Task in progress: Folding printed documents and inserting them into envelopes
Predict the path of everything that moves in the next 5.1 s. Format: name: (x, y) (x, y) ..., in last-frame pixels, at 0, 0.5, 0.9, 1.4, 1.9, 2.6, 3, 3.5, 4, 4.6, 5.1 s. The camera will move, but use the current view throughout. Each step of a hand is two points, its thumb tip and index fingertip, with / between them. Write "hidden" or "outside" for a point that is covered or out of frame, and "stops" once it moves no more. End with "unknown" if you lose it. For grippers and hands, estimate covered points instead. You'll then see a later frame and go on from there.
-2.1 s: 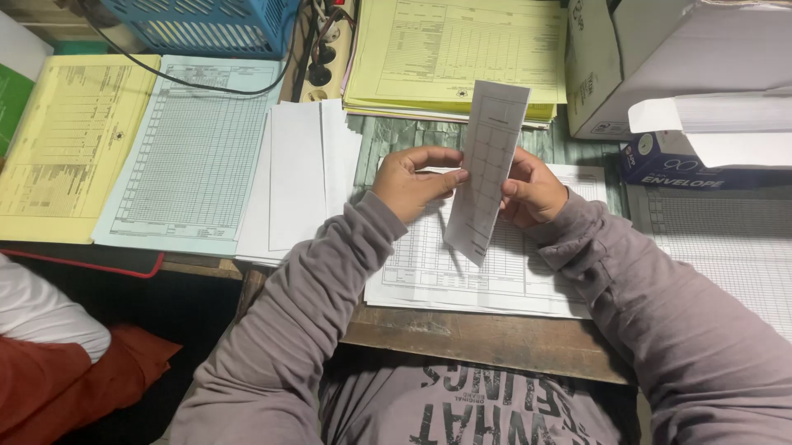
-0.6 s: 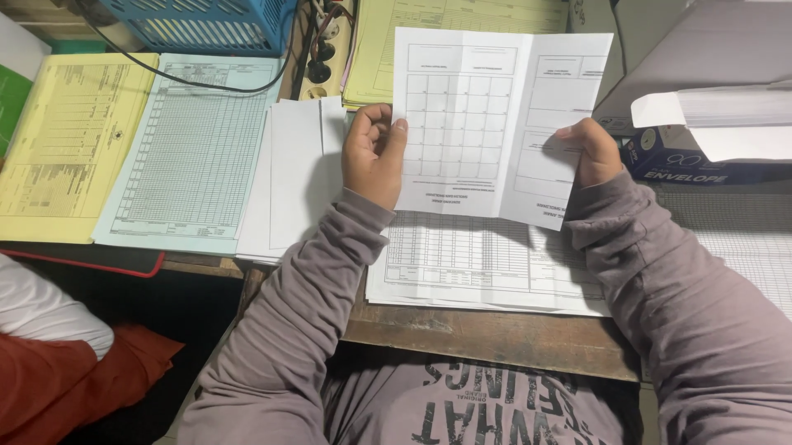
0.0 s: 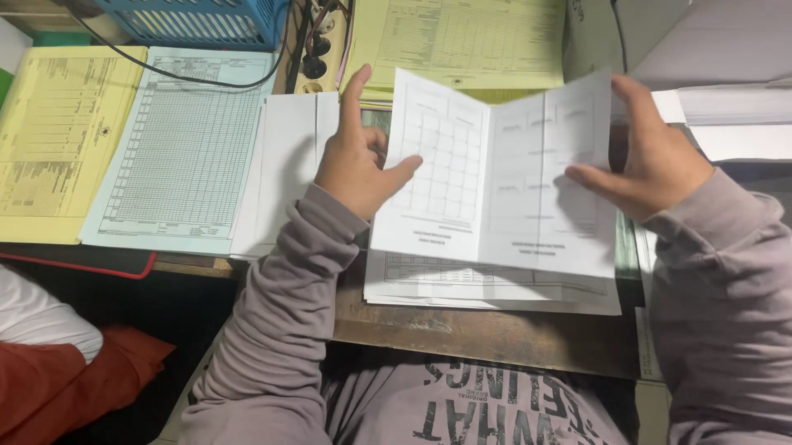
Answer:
creased white printed sheet: (486, 179) (489, 223) (491, 229) (490, 229) stops
left hand: (416, 158)/(370, 70) (427, 216)/(441, 147) (486, 211)/(462, 141) (484, 211)/(461, 152) (474, 198)/(453, 148) (458, 264)/(437, 188) (447, 272)/(407, 196) (462, 269)/(449, 198) (501, 211)/(470, 148) (511, 205)/(467, 151) (513, 204)/(466, 150)
right hand: (569, 180)/(615, 82) (559, 239)/(560, 144) (545, 234)/(551, 157) (494, 245)/(493, 186) (499, 244)/(517, 180) (508, 244)/(535, 177) (538, 225)/(569, 175) (570, 213)/(575, 184) (569, 219)/(575, 184) (565, 220)/(568, 183) (556, 225)/(561, 185)

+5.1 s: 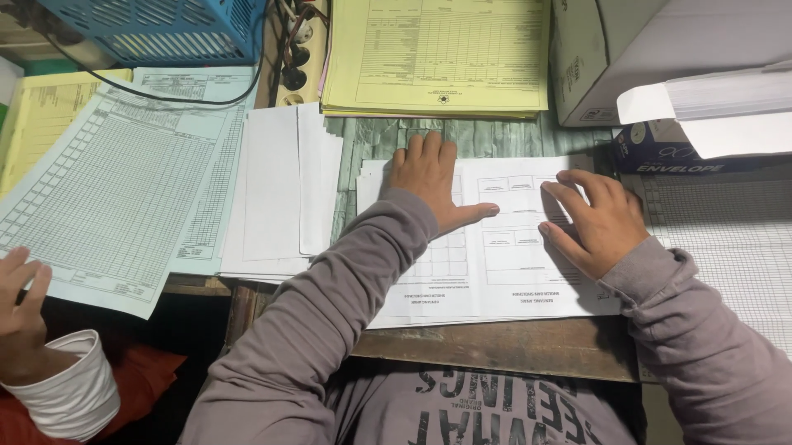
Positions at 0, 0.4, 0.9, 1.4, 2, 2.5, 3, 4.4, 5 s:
creased white printed sheet: (474, 241) (476, 239) (475, 239) (476, 239) (475, 239) (476, 237) (473, 242) (501, 145) (497, 149)
stack of white printed forms: (479, 242) (479, 242) (479, 242) (479, 242) (479, 242) (479, 240) (479, 238) (507, 137) (502, 142)
left hand: (497, 210)/(449, 156) (496, 200)/(452, 147) (486, 189)/(451, 156) (491, 191)/(453, 152) (492, 192)/(453, 151) (478, 187)/(456, 157) (440, 184)/(451, 170) (395, 168)/(375, 144) (388, 168)/(374, 148)
right hand: (544, 229)/(548, 187) (545, 228)/(546, 186) (544, 228)/(547, 180) (545, 228)/(546, 182) (544, 229)/(544, 181) (545, 229)/(546, 181) (586, 203)/(626, 132) (627, 185)/(692, 121) (624, 185)/(695, 116)

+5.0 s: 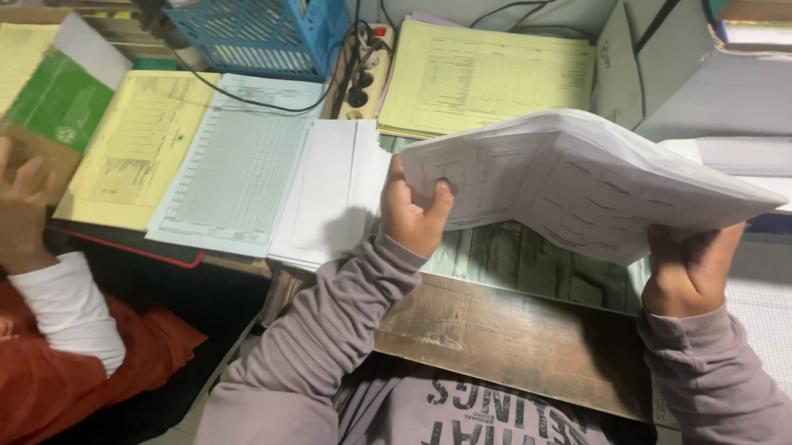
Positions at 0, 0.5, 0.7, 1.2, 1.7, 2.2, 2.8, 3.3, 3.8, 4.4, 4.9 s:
creased white printed sheet: (541, 176) (537, 195) (543, 200) (537, 181) (544, 183) (552, 182) (557, 184) (549, 195) (546, 191) (544, 178) (546, 180)
stack of white printed forms: (547, 169) (542, 191) (549, 194) (542, 177) (548, 178) (559, 176) (565, 177) (557, 186) (552, 185) (552, 175) (554, 174)
left hand: (441, 181)/(431, 162) (441, 187)/(422, 159) (439, 183)/(422, 171) (445, 181)/(431, 150) (449, 186)/(447, 158) (454, 180)/(442, 145) (454, 185)/(449, 157) (448, 189)/(437, 153) (449, 183)/(447, 174) (446, 184)/(442, 181) (451, 189)/(447, 167)
right hand: (654, 222)/(722, 167) (651, 231)/(704, 177) (679, 230)/(727, 189) (662, 230)/(724, 174) (648, 229)/(700, 179) (677, 224)/(723, 180) (662, 234)/(730, 177) (660, 232)/(710, 190) (634, 237)/(687, 191) (638, 236)/(669, 203) (640, 231)/(656, 211)

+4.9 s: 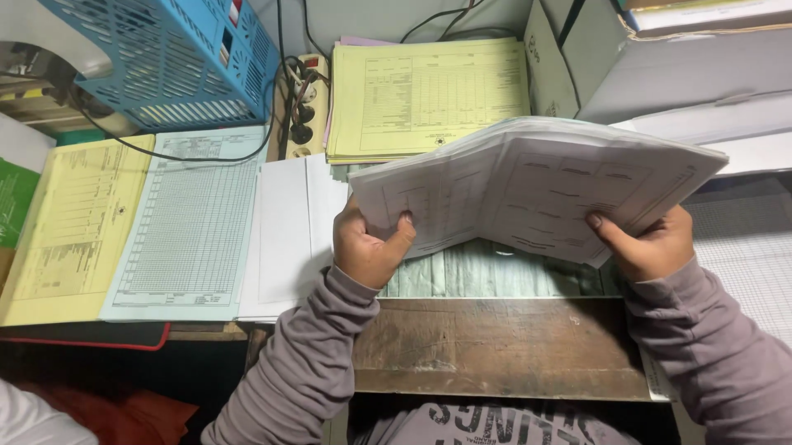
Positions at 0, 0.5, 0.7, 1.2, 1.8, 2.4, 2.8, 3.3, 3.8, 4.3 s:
creased white printed sheet: (497, 188) (491, 190) (490, 190) (487, 190) (498, 193) (494, 198) (501, 195) (525, 194) (519, 191) (510, 188)
stack of white printed forms: (504, 180) (498, 183) (496, 183) (495, 185) (506, 189) (501, 191) (506, 188) (532, 186) (528, 182) (517, 178)
left hand: (405, 216)/(396, 195) (406, 220)/(400, 198) (403, 216)/(397, 203) (406, 220)/(400, 195) (406, 220)/(389, 184) (404, 215)/(384, 189) (400, 207)/(375, 174) (416, 214)/(391, 186) (424, 214)/(353, 175) (419, 203)/(410, 183)
right hand: (596, 218)/(607, 195) (593, 221)/(597, 207) (592, 223)/(595, 208) (589, 218)/(596, 198) (596, 207)/(608, 179) (590, 240)/(597, 224) (609, 209)/(619, 183) (645, 216)/(660, 182) (645, 199)/(682, 150) (627, 212)/(667, 161)

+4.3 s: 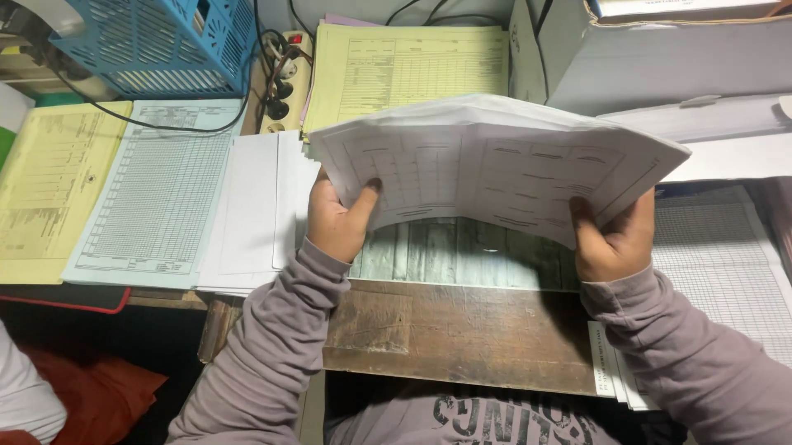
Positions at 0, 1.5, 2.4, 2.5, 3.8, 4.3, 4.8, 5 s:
creased white printed sheet: (467, 171) (455, 170) (510, 261) (512, 268) (491, 322) (628, 352) (751, 365) (726, 345)
stack of white printed forms: (474, 161) (463, 164) (534, 243) (533, 249) (496, 320) (632, 351) (752, 368) (728, 347)
left hand: (376, 180)/(370, 160) (364, 183)/(348, 159) (414, 227)/(398, 204) (420, 229)/(411, 202) (412, 255)/(431, 227) (517, 208)/(510, 189) (603, 178)/(581, 156) (635, 166)/(603, 164)
right hand: (581, 202)/(620, 151) (558, 209)/(563, 190) (666, 305)/(684, 278) (665, 309)/(676, 292) (607, 365)/(587, 316) (740, 431)/(708, 376) outside outside

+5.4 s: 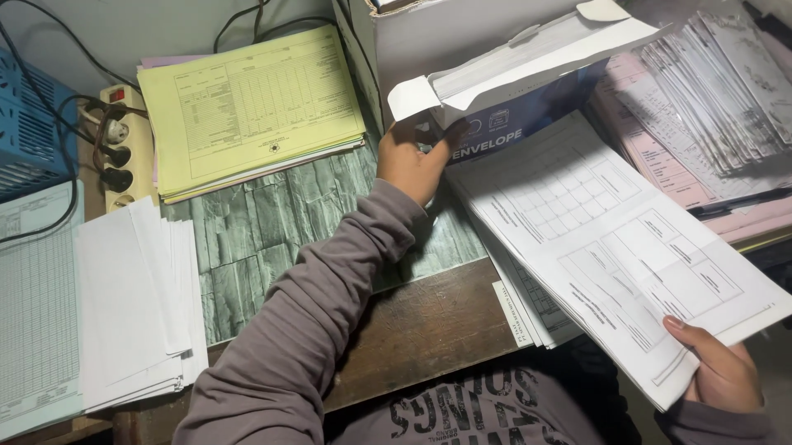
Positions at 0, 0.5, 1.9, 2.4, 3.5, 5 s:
creased white printed sheet: (596, 235) (566, 206) (553, 203) stops
stack of white printed forms: (596, 237) (569, 213) (554, 217) stops
open blue envelope box: (520, 89) (523, 103) (534, 106) (525, 118) (522, 125) (535, 131)
left hand: (466, 124)/(447, 139) (473, 143)/(456, 144) (451, 173)/(425, 143) (452, 178)/(432, 130) (453, 177)/(433, 132) (458, 184)/(429, 125)
right hand: (668, 319)/(682, 275) (617, 285)/(643, 238) (635, 231)/(618, 198) (528, 101)/(516, 88) (548, 116)/(531, 101) (541, 110)/(519, 79)

